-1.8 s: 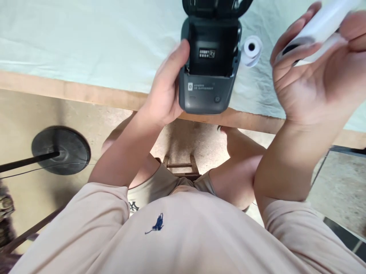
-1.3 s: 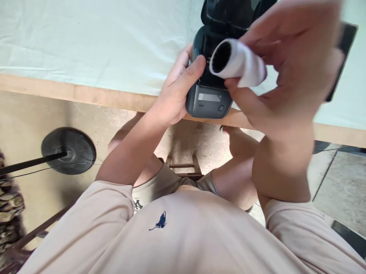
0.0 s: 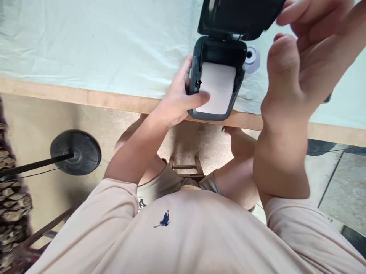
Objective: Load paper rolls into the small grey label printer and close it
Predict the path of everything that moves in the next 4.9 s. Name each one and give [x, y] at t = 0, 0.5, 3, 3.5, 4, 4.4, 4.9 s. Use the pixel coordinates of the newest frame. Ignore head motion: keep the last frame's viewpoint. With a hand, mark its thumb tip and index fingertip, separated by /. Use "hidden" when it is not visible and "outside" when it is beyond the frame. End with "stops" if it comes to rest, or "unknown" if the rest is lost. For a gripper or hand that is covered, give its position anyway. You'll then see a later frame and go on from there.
small grey label printer: [217, 76] [209, 79] [217, 77] [214, 74] [214, 75] stops
white paper roll with wide black core: [218, 81] [201, 107] [295, 60] stops
white paper roll with narrow core: [250, 59] [250, 59] [250, 59] [248, 62] [266, 52] [295, 34] [230, 70]
left hand: [212, 97]/[212, 48] [200, 65]/[214, 41] [200, 59]/[227, 43] [167, 89]/[181, 75] [197, 57]/[212, 45] [199, 58]/[217, 47] [200, 68]/[214, 37]

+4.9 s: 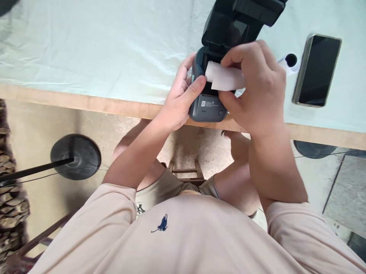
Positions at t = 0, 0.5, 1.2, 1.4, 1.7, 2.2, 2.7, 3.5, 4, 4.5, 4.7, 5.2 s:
small grey label printer: [213, 82] [213, 82] [212, 84] [210, 86] [213, 89] [210, 81] [213, 84] [209, 82] [210, 82] [219, 90] [218, 93] [210, 85]
white paper roll with narrow core: [225, 77] [225, 69] [224, 84] [220, 85] [226, 89] [212, 82] [213, 86] [204, 105] [203, 105] [226, 87] [223, 96] [278, 65]
left hand: [196, 76]/[209, 47] [184, 83]/[199, 55] [194, 76]/[212, 50] [199, 75]/[209, 60] [207, 79]/[211, 64] [197, 73]/[208, 55] [209, 101]/[210, 57] [199, 74]/[206, 53] [183, 63]/[198, 72] [207, 76]/[220, 64] [211, 88]/[224, 62] [195, 69]/[212, 66]
right hand: [226, 87]/[223, 67] [238, 77]/[233, 74] [230, 91]/[226, 83] [224, 88]/[224, 83] [222, 91]/[224, 80] [213, 95]/[212, 90] [270, 55]/outside [222, 82]/[230, 41] [221, 102]/[234, 34] [259, 63]/[249, 61] [228, 91]/[226, 81] [289, 48]/[305, 8]

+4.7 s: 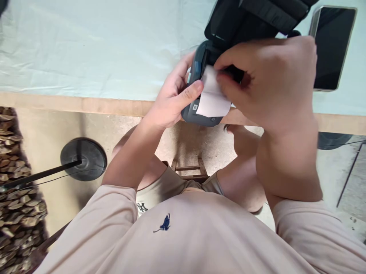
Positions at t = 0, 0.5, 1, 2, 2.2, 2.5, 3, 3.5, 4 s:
small grey label printer: [210, 82] [200, 74] [196, 65] [200, 68] [205, 73] [202, 76] [202, 72] [207, 74] [197, 70]
white paper roll with wide black core: [291, 32] [291, 32] [291, 32] [273, 35] [269, 35] [215, 59] [202, 62] [204, 79] [186, 105]
white paper roll with narrow core: [214, 85] [272, 35] [244, 57] [245, 63] [245, 63] [245, 63] [245, 63] [245, 63] hidden
left hand: [201, 77]/[214, 46] [182, 57]/[201, 51] [170, 49]/[199, 37] [177, 54]/[205, 47] [189, 62]/[206, 48] [191, 67]/[198, 40] [156, 114]/[186, 90] [199, 88]/[194, 30] [177, 57]/[198, 38]
right hand: [222, 80]/[220, 69] [287, 16]/outside [228, 76]/[240, 44] unknown

